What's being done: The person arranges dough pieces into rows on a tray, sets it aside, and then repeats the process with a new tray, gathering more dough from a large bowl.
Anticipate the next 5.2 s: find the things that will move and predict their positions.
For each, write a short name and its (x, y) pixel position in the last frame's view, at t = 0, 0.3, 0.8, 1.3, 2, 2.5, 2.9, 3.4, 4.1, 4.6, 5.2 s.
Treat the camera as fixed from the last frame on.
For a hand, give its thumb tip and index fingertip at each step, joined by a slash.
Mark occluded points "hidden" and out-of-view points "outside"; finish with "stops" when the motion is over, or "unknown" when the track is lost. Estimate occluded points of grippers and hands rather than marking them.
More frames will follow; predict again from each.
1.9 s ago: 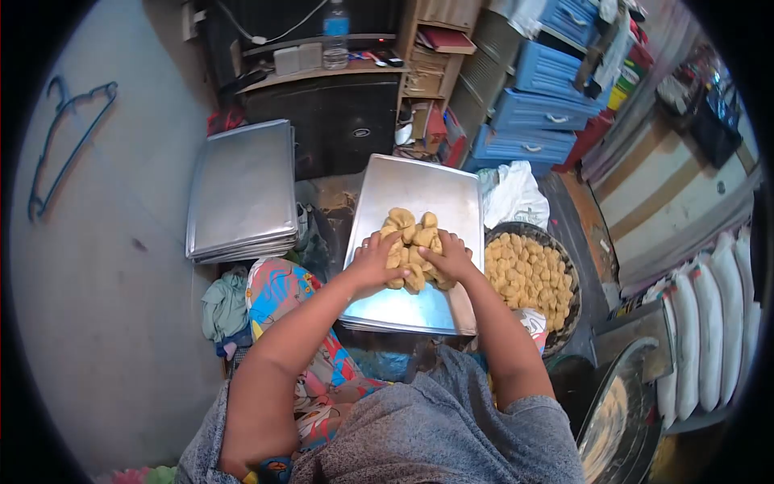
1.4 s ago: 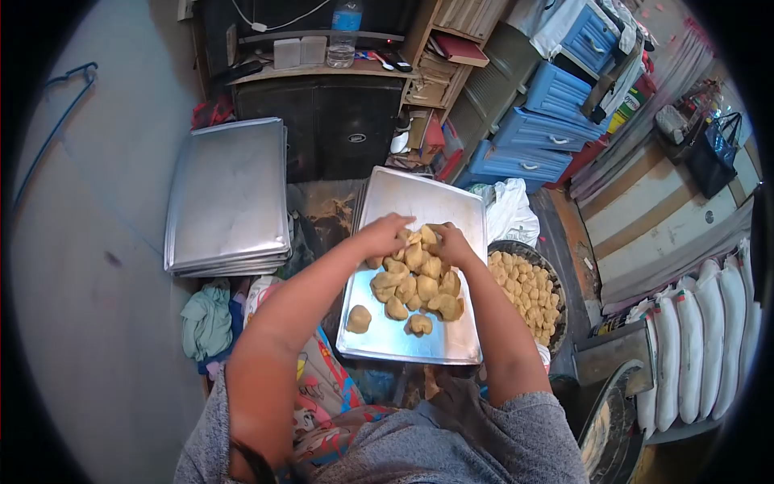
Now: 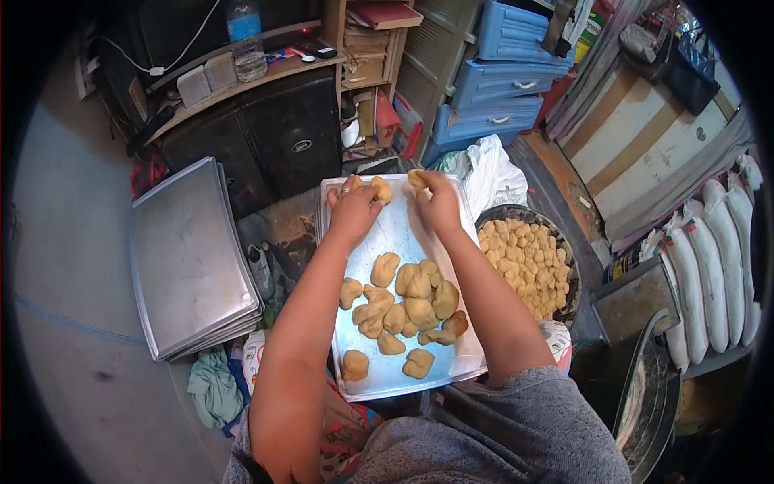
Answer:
first bunch of dough pieces: (404, 302) (405, 302) (404, 302) (400, 300) (395, 288) (399, 282) stops
left hand: (378, 206)/(376, 189) (389, 199)/(384, 183) (392, 213)/(384, 193) (347, 300)/(352, 277) (365, 238)/(355, 217) (366, 231)/(362, 215) (385, 236)/(386, 231) (410, 252)/(415, 224) (405, 235)/(398, 218) (356, 283)/(354, 266) (369, 272)/(360, 255)
right hand: (412, 201)/(410, 184) (397, 235)/(397, 213) (439, 201)/(439, 189) (434, 207)/(440, 187) (391, 224)/(391, 219) (409, 257)/(403, 242) (427, 248)/(428, 232) (442, 224)/(446, 215) (429, 294)/(423, 277) (391, 271)/(397, 258) (429, 272)/(438, 251)

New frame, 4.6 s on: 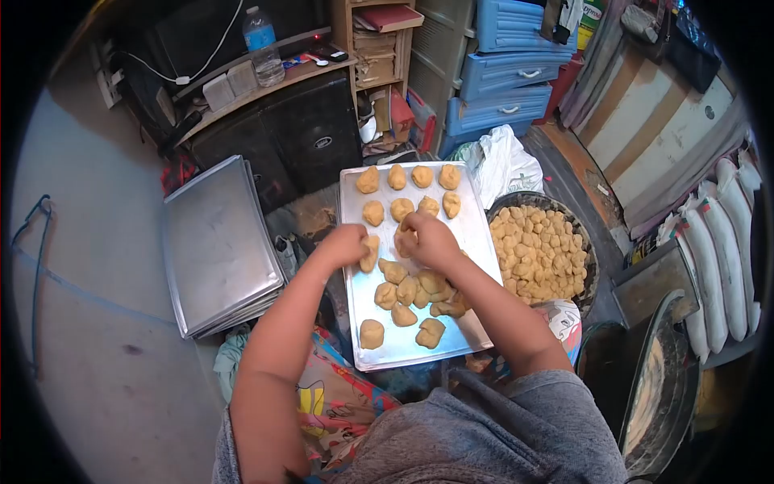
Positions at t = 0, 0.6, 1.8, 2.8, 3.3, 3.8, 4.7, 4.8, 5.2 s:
first bunch of dough pieces: (409, 254) (412, 254) (418, 254) (425, 259) (421, 258) (422, 261) (418, 263) (418, 263) (427, 258)
left hand: (371, 258)/(369, 244) (382, 248)/(374, 233) (421, 299)/(422, 276) (418, 301)/(415, 283) (436, 310)/(440, 299) (390, 289)/(383, 285) (514, 315)/(502, 303) (541, 316)/(532, 287) (405, 336)/(405, 321)
right hand: (401, 245)/(407, 235) (437, 247)/(446, 229) (456, 293)/(458, 273) (458, 263)/(463, 252) (448, 278)/(451, 273) (462, 288)/(461, 266) (551, 268)/(581, 253) (558, 266)/(585, 251) (434, 345)/(432, 330)

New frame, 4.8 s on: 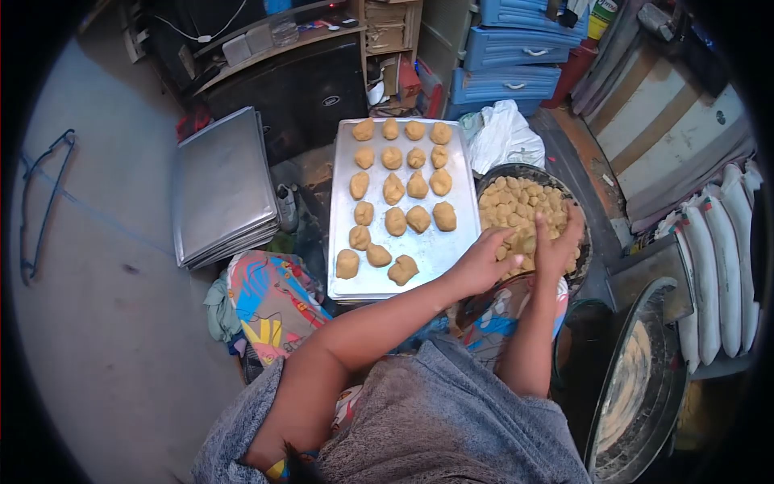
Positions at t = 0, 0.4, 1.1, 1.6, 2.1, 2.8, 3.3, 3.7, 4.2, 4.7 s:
left hand: (511, 260)/(506, 233) (377, 268)/(378, 253) (368, 251)/(364, 239) (356, 274)/(351, 251) (373, 225)/(376, 209) (359, 196)/(358, 184) (396, 194)/(394, 180) (420, 195)/(421, 183) (408, 229)/(408, 219) (401, 236)/(399, 223)
right hand: (534, 217)/(564, 205) (404, 280)/(404, 266) (416, 276)/(409, 257) (398, 268)/(389, 259) (406, 230)/(398, 212) (422, 227)/(423, 212) (445, 200)/(453, 185) (440, 193)/(436, 175) (441, 217)/(442, 207) (410, 247)/(415, 222)

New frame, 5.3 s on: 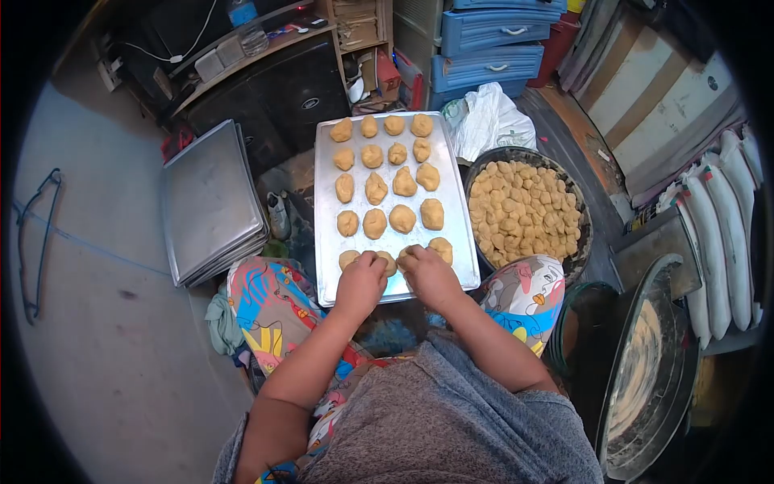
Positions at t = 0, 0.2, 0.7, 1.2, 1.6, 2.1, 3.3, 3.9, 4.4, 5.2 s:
silver metal baking tray: (210, 200) (210, 200) (210, 200) (210, 200) (210, 200) (208, 201) (384, 186) (386, 199) (383, 201) (389, 191)
left hand: (382, 275)/(383, 265) (381, 276)/(383, 266) (378, 276)/(380, 267) (311, 242)/(301, 230) (235, 257)/(213, 228) (197, 271)/(182, 270) (321, 273)/(313, 265) (327, 294)/(318, 294) (318, 233)/(306, 219) (375, 198)/(353, 178)
right hand: (408, 275)/(401, 262) (409, 277)/(400, 262) (410, 278)/(401, 260) (391, 266)/(386, 252) (252, 241)/(254, 222) (255, 220)/(271, 210) (470, 255)/(471, 239) (472, 257)/(475, 236) (462, 227)/(469, 191) unknown

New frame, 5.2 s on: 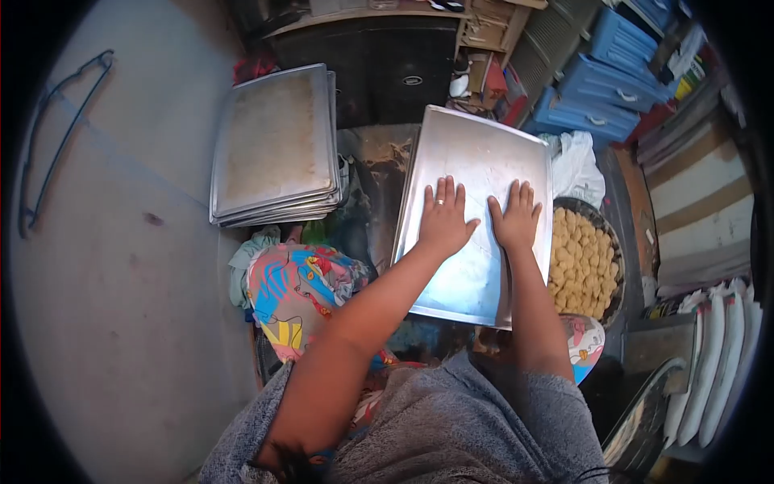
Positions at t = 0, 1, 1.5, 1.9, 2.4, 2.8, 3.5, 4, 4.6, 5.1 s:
left hand: (474, 218)/(458, 187) (410, 212)/(409, 202) (409, 208)/(409, 205) (411, 205)/(410, 202) (406, 206)/(407, 193) (465, 196)/(458, 168) (565, 259)/(561, 250) (541, 295)/(541, 287) (545, 282)/(536, 265) (554, 288)/(540, 271)

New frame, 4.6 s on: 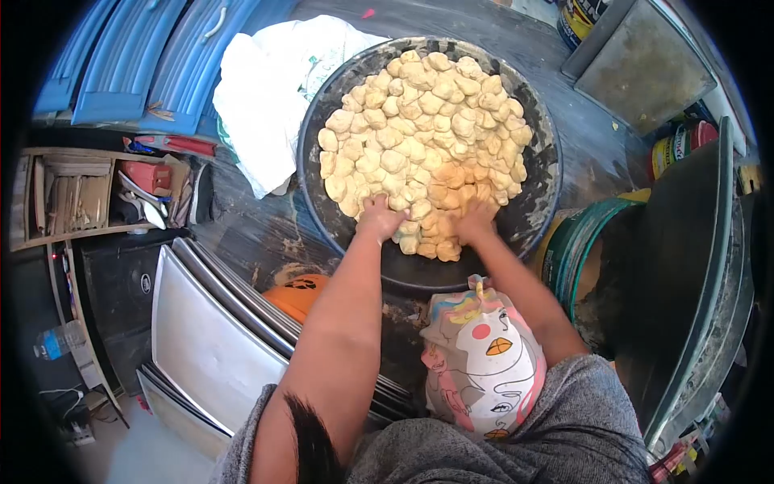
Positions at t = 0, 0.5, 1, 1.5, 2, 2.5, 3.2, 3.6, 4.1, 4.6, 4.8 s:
silver metal baking tray: (224, 351) (224, 351) (224, 351) (224, 351) (224, 351) (224, 351) (224, 351) (224, 351) (264, 379) (256, 406) (248, 431)
second bunch of dough pieces: (429, 230) (432, 240) (433, 241) (430, 243) (429, 240) (427, 230) (223, 328) (253, 404) (261, 404) (261, 404) (258, 428)
left hand: (414, 216)/(389, 202) (430, 206)/(401, 199) (432, 210)/(418, 213) (419, 205)/(407, 214) (422, 252)/(408, 210) (414, 253)/(412, 208) (225, 428)/(172, 357) (279, 443)/(226, 424) (217, 405)/(223, 387) (218, 417)/(208, 409) (214, 410)/(189, 395)
right hand: (455, 210)/(478, 196) (445, 197)/(450, 221) (452, 196)/(457, 213) (428, 208)/(434, 213) (430, 213)/(433, 216) (428, 253)/(429, 215) (263, 438)/(182, 340) (288, 439)/(230, 419) (239, 343)/(253, 296) (223, 357)/(222, 298) (223, 425)/(196, 403)

